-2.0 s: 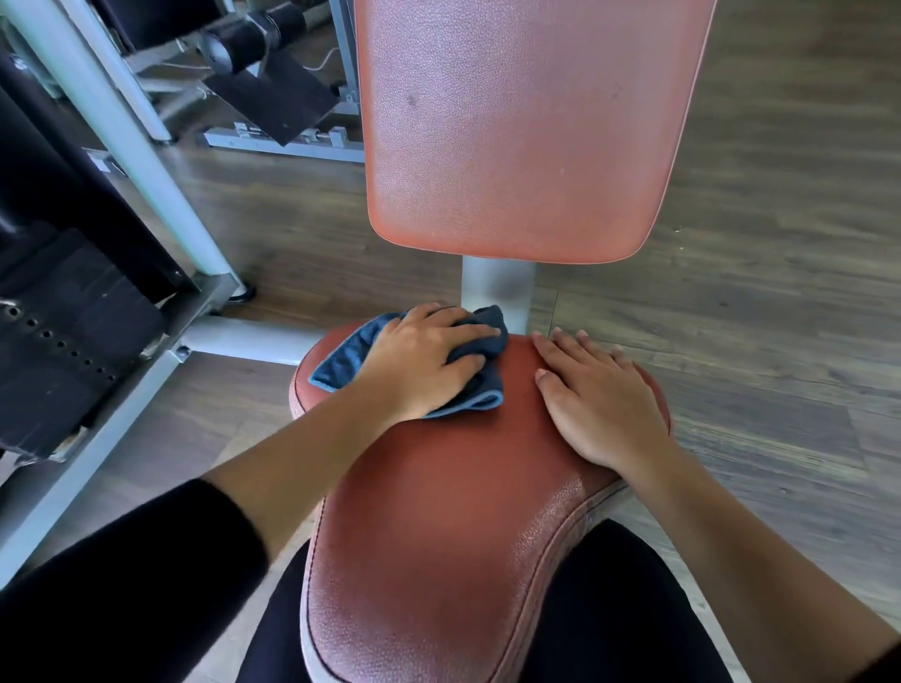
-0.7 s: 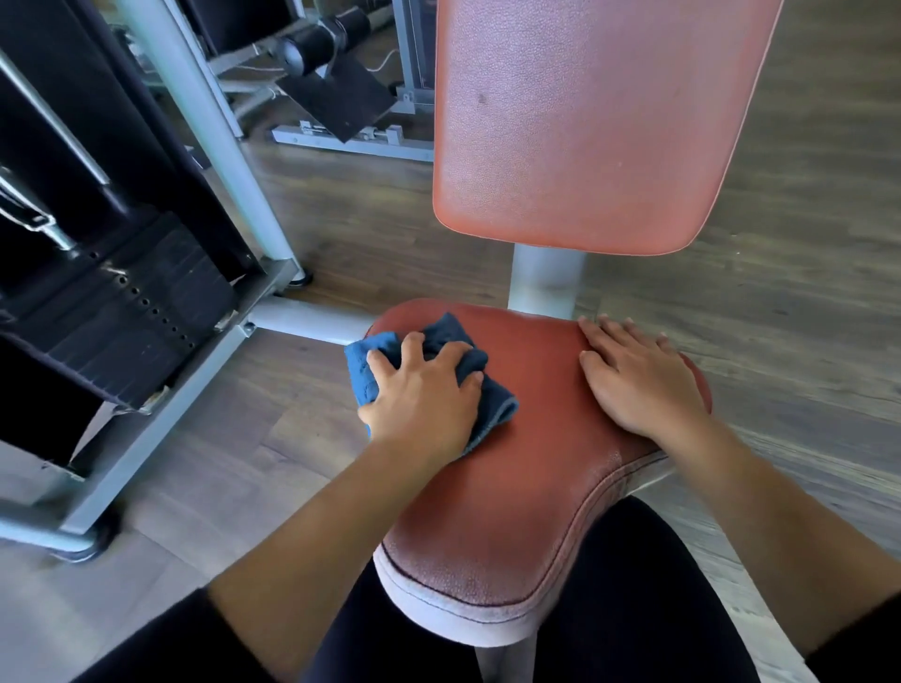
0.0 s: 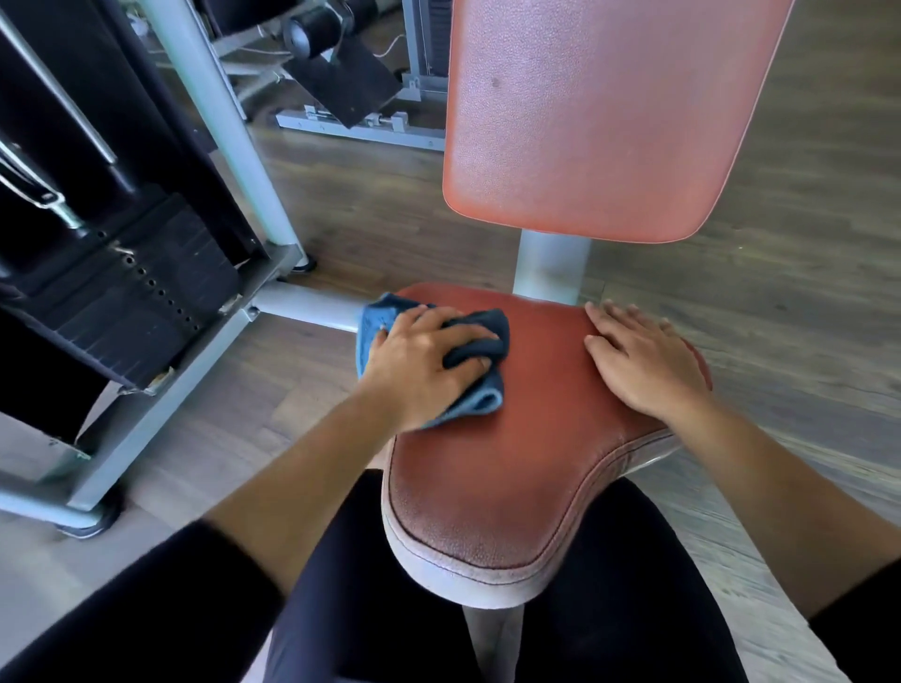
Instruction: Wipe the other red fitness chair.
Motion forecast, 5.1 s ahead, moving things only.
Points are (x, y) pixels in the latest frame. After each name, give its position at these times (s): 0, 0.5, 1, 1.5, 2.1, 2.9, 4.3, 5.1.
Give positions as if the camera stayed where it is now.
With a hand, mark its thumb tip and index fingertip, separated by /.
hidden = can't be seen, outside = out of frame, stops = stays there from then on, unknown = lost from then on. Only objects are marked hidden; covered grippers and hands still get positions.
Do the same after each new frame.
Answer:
blue towel: (434, 358) (471, 321) (564, 340) (432, 324) (511, 415) (466, 333) (458, 349) (472, 327)
left hand: (488, 354)/(495, 329) (553, 321)/(561, 299) (622, 359)/(640, 338) (482, 322)/(490, 301) (598, 455)/(612, 399) (546, 345)/(554, 315) (492, 371)/(513, 346) (535, 324)/(534, 314)
right hand: (589, 332)/(587, 298) (668, 372)/(666, 326) (680, 374)/(677, 329) (682, 373)/(680, 326) (682, 372)/(680, 328) (588, 346)/(590, 301) (592, 341)/(594, 311) (588, 338)/(598, 307)

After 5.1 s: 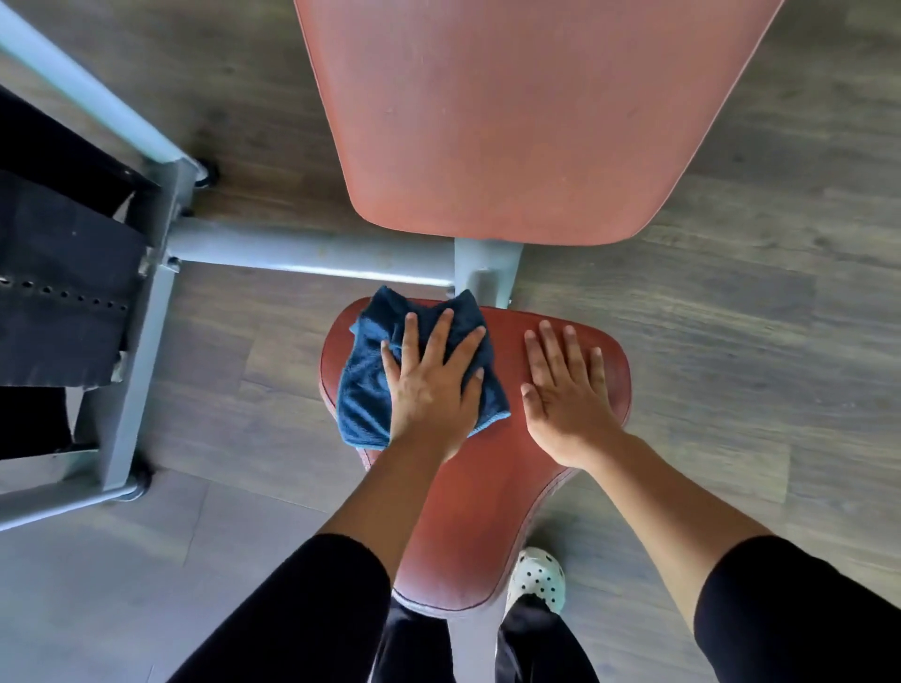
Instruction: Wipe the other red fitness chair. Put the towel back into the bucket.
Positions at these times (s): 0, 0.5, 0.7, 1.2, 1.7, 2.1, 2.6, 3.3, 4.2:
blue towel: (418, 369) (429, 393) (425, 407) (424, 383) (420, 354) (420, 438) (425, 440) (424, 430) outside
left hand: (476, 366)/(475, 334) (486, 387)/(472, 353) (469, 432)/(466, 382) (484, 380)/(453, 338) (471, 334)/(463, 309) (472, 430)/(469, 384) (401, 395)/(369, 392) (410, 397)/(379, 406) (671, 663)/(568, 623)
right hand: (525, 376)/(536, 324) (531, 384)/(537, 328) (532, 381)/(537, 327) (532, 381)/(538, 337) (539, 378)/(548, 333) (539, 379)/(554, 339) (446, 419)/(497, 456) (442, 418)/(471, 409) outside

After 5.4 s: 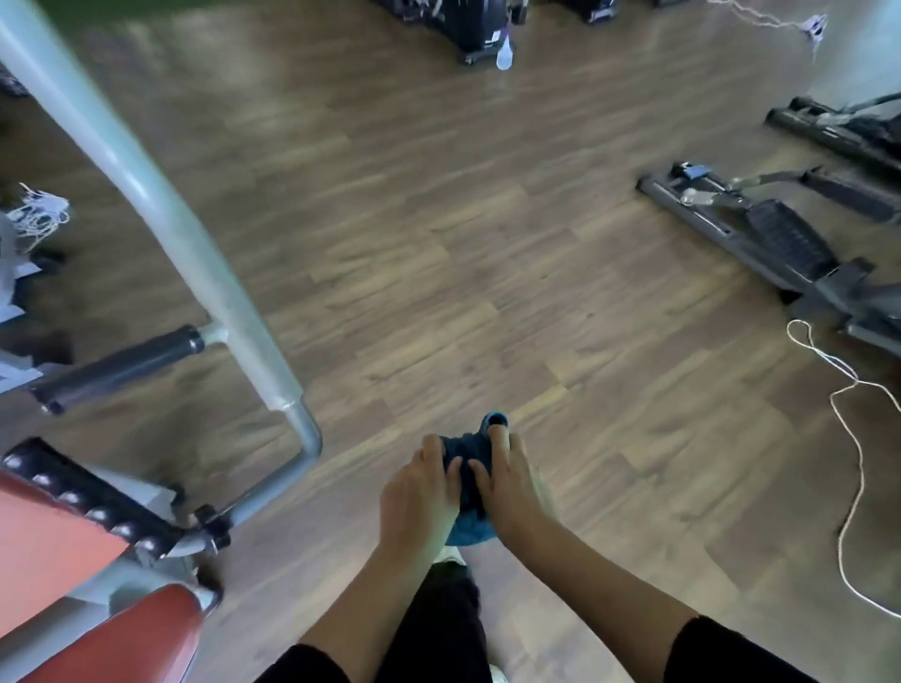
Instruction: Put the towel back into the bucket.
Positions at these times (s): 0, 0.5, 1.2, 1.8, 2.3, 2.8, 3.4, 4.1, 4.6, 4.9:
blue towel: (470, 479) (425, 244) (305, 100) (182, 20) outside outside outside outside outside outside
left hand: (455, 457)/(440, 457) (412, 244)/(405, 239) (294, 109)/(285, 100) (169, 26)/(159, 18) outside outside outside outside outside outside
right hand: (475, 453)/(490, 429) (424, 227)/(430, 217) (301, 85)/(303, 85) (176, 5)/(179, 6) outside outside outside outside outside outside

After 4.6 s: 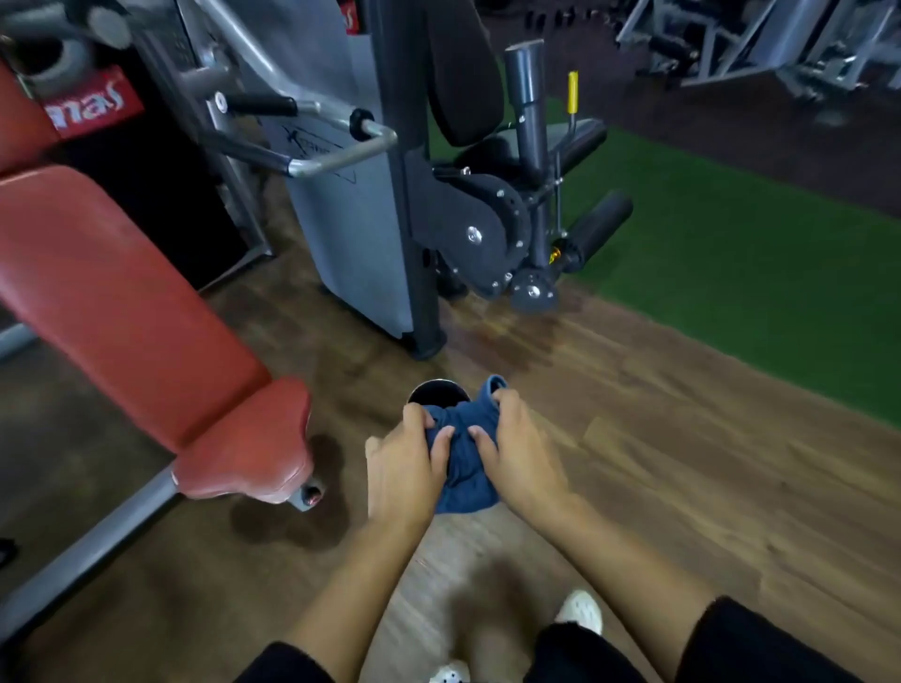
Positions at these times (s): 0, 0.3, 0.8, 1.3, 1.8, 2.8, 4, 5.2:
blue towel: (463, 448) (481, 352) (480, 283) (439, 249) (428, 252) (429, 264) (435, 276) (431, 280)
left hand: (444, 423)/(427, 429) (464, 341)/(453, 343) (469, 278)/(429, 266) (424, 260)/(415, 251) (413, 262)/(399, 248) (410, 271)/(415, 258) (422, 282)/(410, 270) (422, 279)/(407, 261)
right hand: (473, 422)/(491, 398) (485, 335)/(502, 289) (483, 275)/(479, 240) (452, 246)/(448, 232) (444, 241)/(432, 236) (443, 255)/(431, 252) (439, 269)/(425, 256) (438, 278)/(421, 263)

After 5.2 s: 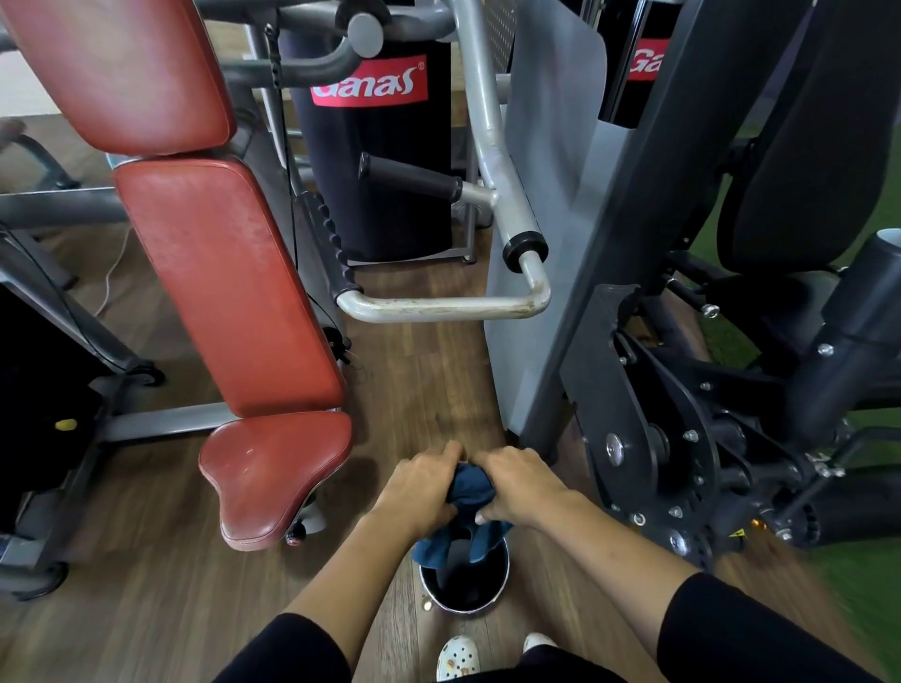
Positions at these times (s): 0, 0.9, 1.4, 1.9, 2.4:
blue towel: (465, 513) (468, 516) (478, 525) (501, 601) (483, 620)
left hand: (454, 503)/(455, 462) (468, 492)/(449, 463) (471, 516)/(448, 487) (487, 600)/(475, 571) (475, 621)/(467, 604)
right hand: (476, 519)/(477, 473) (473, 522)/(493, 494) (490, 525)/(491, 498) (522, 599)/(505, 568) (505, 622)/(491, 602)

